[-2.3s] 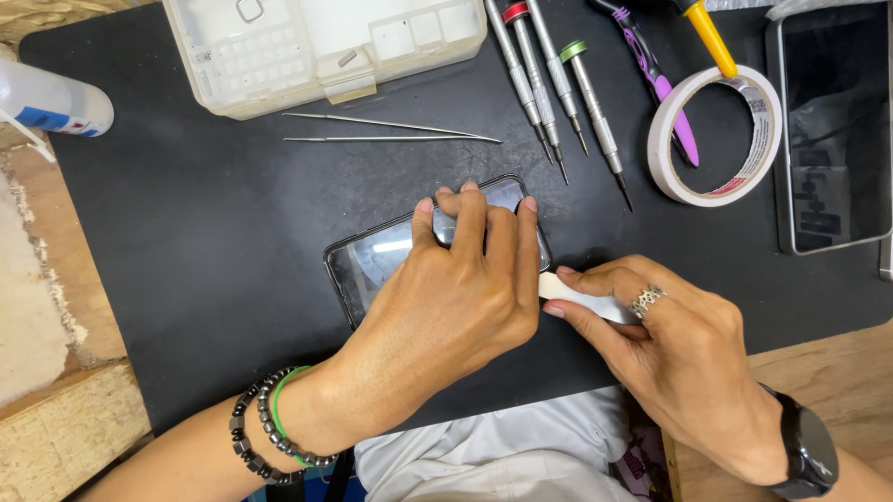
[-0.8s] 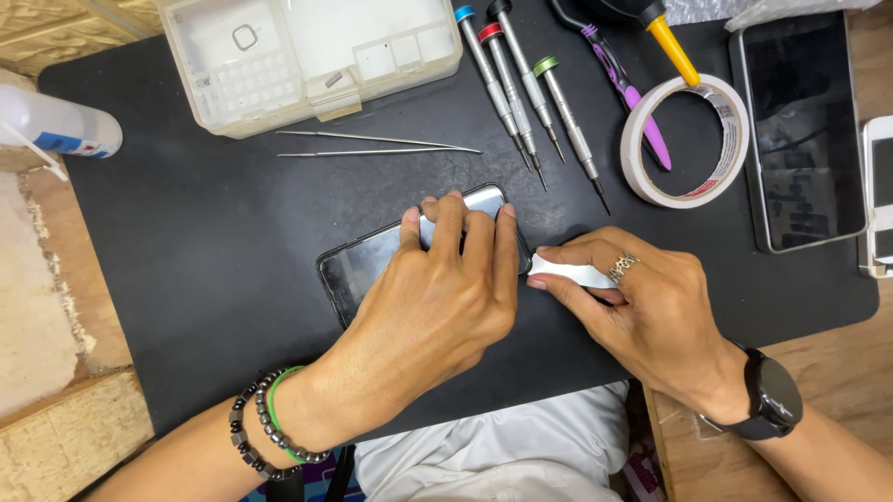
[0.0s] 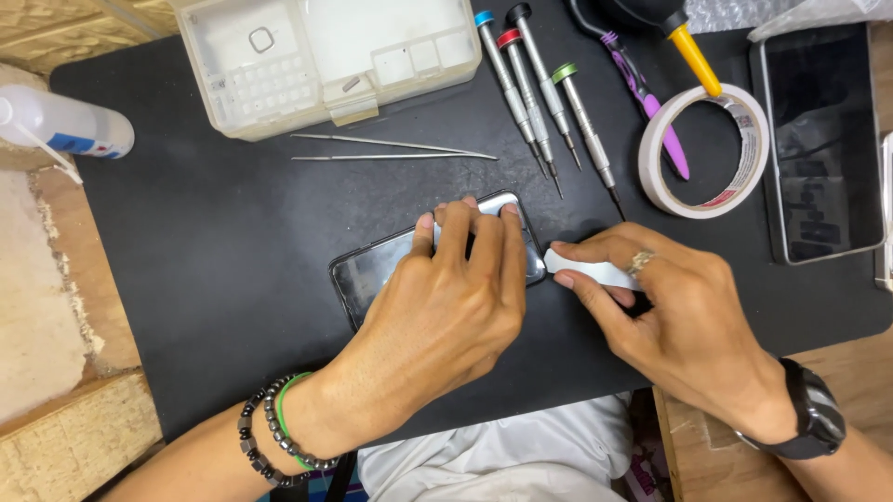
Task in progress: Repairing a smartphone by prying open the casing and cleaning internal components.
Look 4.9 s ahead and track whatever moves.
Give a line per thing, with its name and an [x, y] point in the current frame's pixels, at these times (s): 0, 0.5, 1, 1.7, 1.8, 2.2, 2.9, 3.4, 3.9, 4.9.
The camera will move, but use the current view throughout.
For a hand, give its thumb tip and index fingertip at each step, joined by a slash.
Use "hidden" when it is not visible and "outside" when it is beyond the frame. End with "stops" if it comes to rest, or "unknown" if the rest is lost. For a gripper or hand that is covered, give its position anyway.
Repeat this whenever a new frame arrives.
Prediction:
flat metal pry tool: [593, 271] [586, 292] [583, 295] [586, 257] [587, 253] [580, 251] [562, 208] hidden hidden [560, 174]
left hand: [486, 266]/[504, 207] [487, 274]/[508, 211] [497, 282]/[504, 211] [502, 303]/[502, 207] [506, 304]/[503, 202] [493, 303]/[502, 196] [490, 297]/[516, 179] [488, 298]/[510, 175] [490, 298]/[504, 173] [492, 307]/[442, 202]
right hand: [563, 276]/[555, 250] [560, 295]/[556, 269] [553, 291]/[555, 278] [553, 265]/[549, 239] [553, 262]/[551, 236] [544, 253]/[544, 227] [551, 211]/[538, 175] [540, 207]/[529, 169] [536, 205]/[517, 176] [529, 180]/[520, 151]

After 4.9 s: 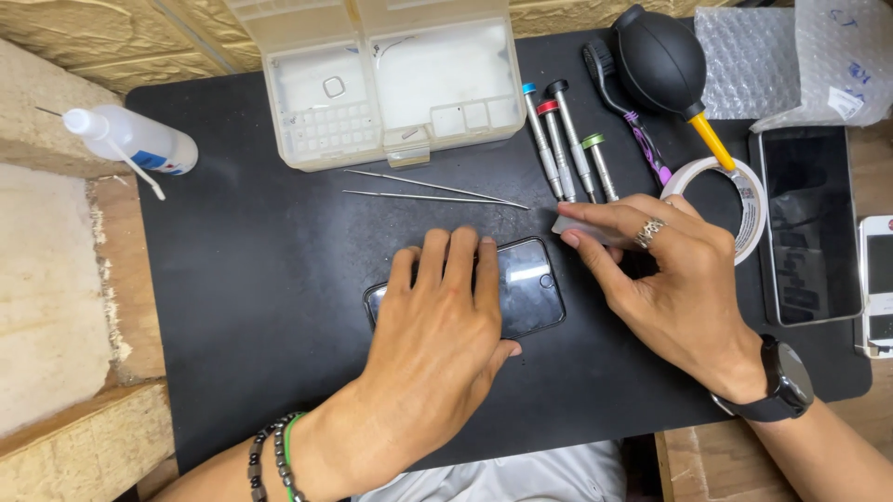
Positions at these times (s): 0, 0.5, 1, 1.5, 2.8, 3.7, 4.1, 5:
black smartphone: [465, 305] [458, 328] [457, 360] [439, 355] [459, 367] [471, 385] [468, 377] [460, 380]
flat metal pry tool: [593, 231] [637, 285] [602, 341] [605, 296] [617, 335] [638, 330] [621, 334] [600, 344]
left hand: [515, 345]/[482, 245] [499, 348]/[504, 271] [497, 373]/[505, 340] [386, 248]/[538, 329] [396, 345]/[571, 327] [457, 364]/[579, 352] [435, 347]/[561, 350] [440, 346]/[561, 352]
right hand: [565, 234]/[559, 208] [602, 279]/[609, 282] [578, 310]/[588, 336] [585, 251]/[582, 275] [630, 320]/[594, 293] [612, 331]/[583, 318] [592, 302]/[590, 309] [564, 319]/[563, 321]

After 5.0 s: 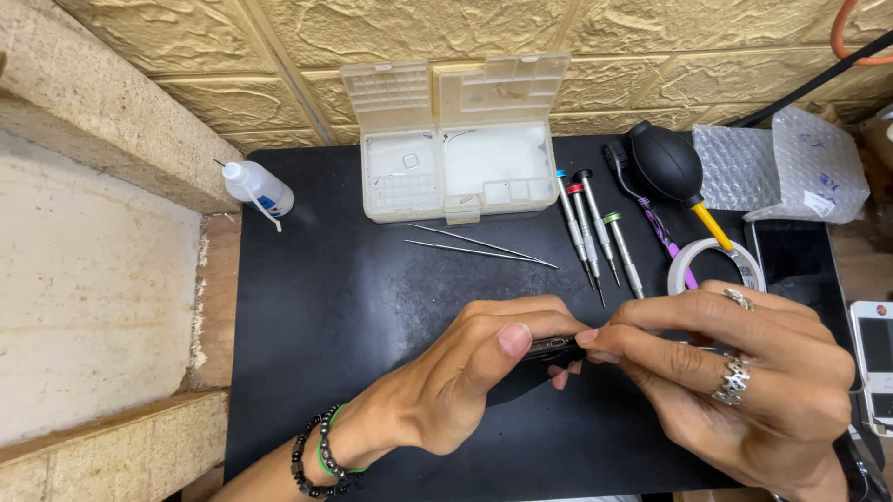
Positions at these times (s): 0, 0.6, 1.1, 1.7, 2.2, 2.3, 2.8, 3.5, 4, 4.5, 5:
flat metal pry tool: [624, 356] [629, 351] [638, 341] [632, 348] [640, 370] [640, 364] [624, 321] [617, 334] [631, 301] [639, 314] [633, 317]
left hand: [520, 326]/[593, 364] [524, 323]/[587, 373] [530, 314]/[601, 361] [522, 309]/[588, 362] [522, 314]/[587, 361] [518, 313]/[567, 369] [522, 309]/[569, 373] [512, 307]/[589, 352] [499, 295]/[587, 327] [506, 294]/[590, 338] [513, 298]/[591, 345]
right hand: [596, 336]/[596, 336] [613, 358]/[597, 342] [617, 341]/[614, 327] [609, 334]/[602, 327] [608, 341]/[589, 333] [609, 349]/[581, 333] [592, 336]/[573, 321] [649, 358]/[599, 317] [615, 294]/[606, 277] [625, 298]/[618, 293] [608, 317]/[601, 295]

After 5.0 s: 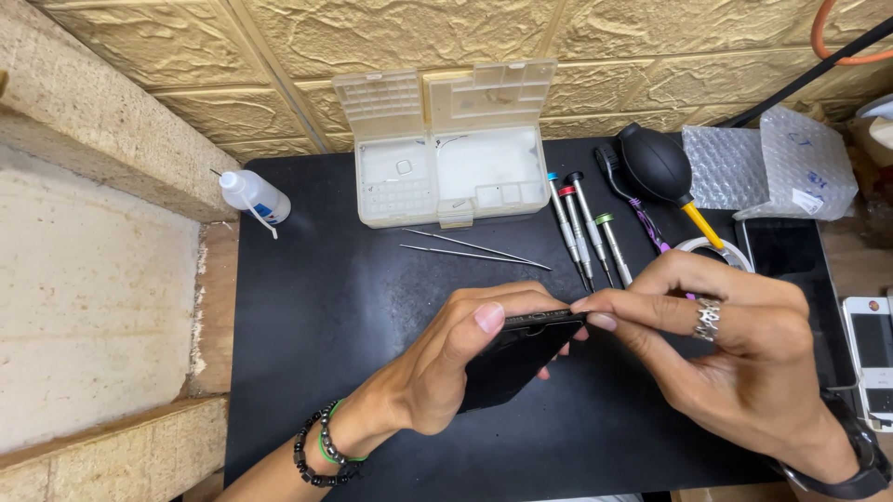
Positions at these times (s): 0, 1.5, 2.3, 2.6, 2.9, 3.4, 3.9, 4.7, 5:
black smartphone: [505, 361] [501, 363] [497, 361] [517, 352] [560, 336] [559, 363] [545, 376] [549, 383] [543, 378]
flat metal pry tool: [619, 317] [608, 320] [613, 302] [632, 307] [693, 306] [704, 375] [680, 391] stops
left hand: [498, 299]/[580, 344] [499, 299]/[568, 354] [498, 283]/[561, 353] [515, 297]/[570, 306] [593, 368]/[562, 232] [622, 406]/[641, 313] [602, 421]/[619, 357] [614, 422]/[610, 367] [605, 420]/[607, 363]
right hand: [596, 317]/[587, 295] [589, 326]/[588, 307] [564, 292]/[564, 307] [593, 301]/[596, 309] [627, 300]/[629, 303] [656, 354]/[652, 354] [645, 375]/[643, 370] [651, 375]/[645, 372] [653, 375]/[644, 374]

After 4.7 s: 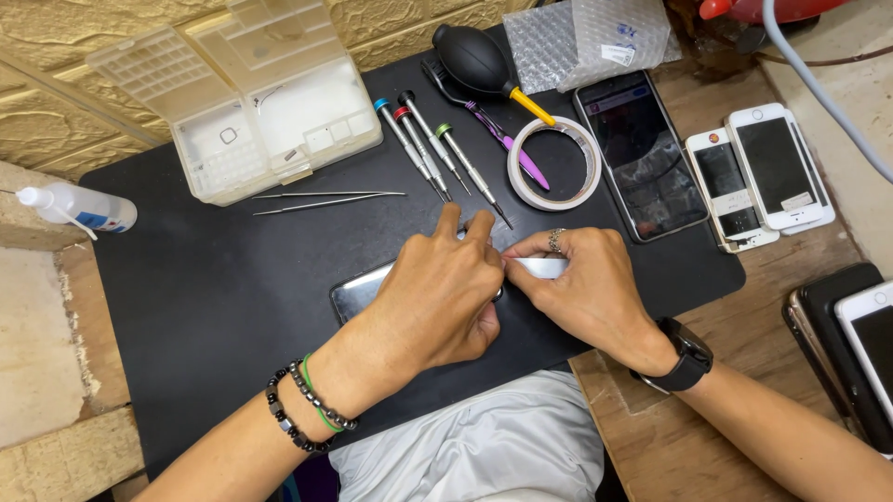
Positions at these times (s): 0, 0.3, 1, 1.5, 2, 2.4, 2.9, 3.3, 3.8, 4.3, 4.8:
black smartphone: [417, 294] [419, 293] [418, 292] [423, 290] [425, 291] [426, 290] [424, 292] [417, 300] [366, 314] [342, 314] [342, 314]
flat metal pry tool: [541, 266] [544, 266] [542, 269] [543, 272] [541, 263] [536, 257] [534, 263] [530, 278] [482, 313] [455, 319] [450, 317]
left hand: [483, 311]/[473, 264] [487, 314]/[475, 261] [506, 301]/[483, 248] [505, 281]/[463, 229] [502, 283]/[465, 229] [499, 281]/[466, 230] [505, 293]/[472, 230] [505, 307]/[475, 235] [430, 358]/[430, 259] [417, 347]/[395, 270] [412, 342]/[393, 304]
right hand: [508, 259]/[504, 258] [512, 258]/[505, 260] [508, 262]/[506, 263] [513, 264]/[511, 267] [513, 259]/[502, 263] [510, 255]/[502, 256] [513, 264]/[496, 254] [514, 281]/[496, 275] [462, 316]/[447, 301] [438, 329]/[439, 307] [429, 316]/[433, 299]

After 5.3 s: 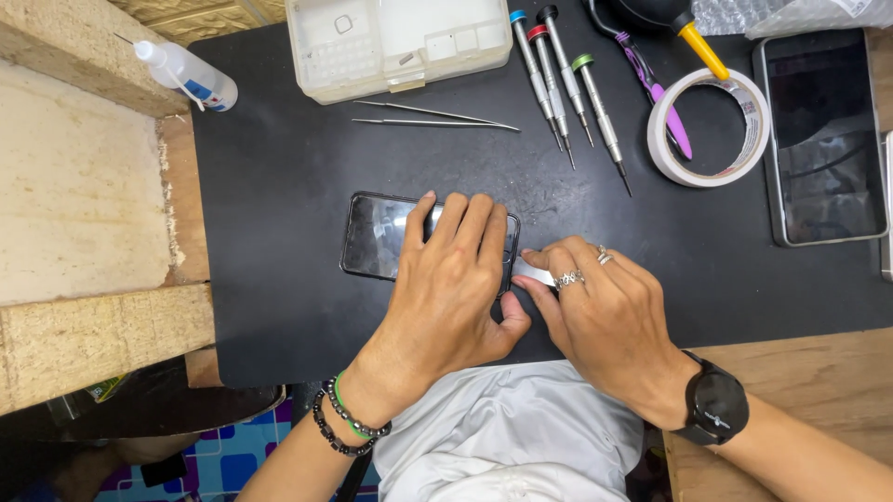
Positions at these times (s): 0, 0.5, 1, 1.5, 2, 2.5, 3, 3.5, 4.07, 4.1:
black smartphone: [430, 245] [430, 243] [433, 244] [433, 242] [416, 245] [408, 245] [455, 177] [457, 147] [452, 157] [451, 157]
flat metal pry tool: [544, 276] [546, 278] [557, 267] [553, 274] [506, 221] [448, 222] hidden hidden [519, 209] [519, 210]
left hand: [503, 292]/[499, 225] [509, 293]/[502, 224] [505, 300]/[505, 221] [505, 294]/[514, 216] [410, 299]/[356, 187] [395, 287]/[343, 161] [409, 205]/[398, 88] [430, 162]/[404, 38] [419, 162]/[393, 37] [419, 161]/[393, 36]
right hand: [521, 272]/[535, 259] [531, 273]/[532, 260] [548, 271]/[536, 244] [542, 280]/[533, 245] [446, 299]/[517, 223] [438, 294]/[439, 227] [478, 235]/[537, 164] [496, 203]/[563, 156] [502, 207]/[520, 210] [501, 206]/[518, 215]

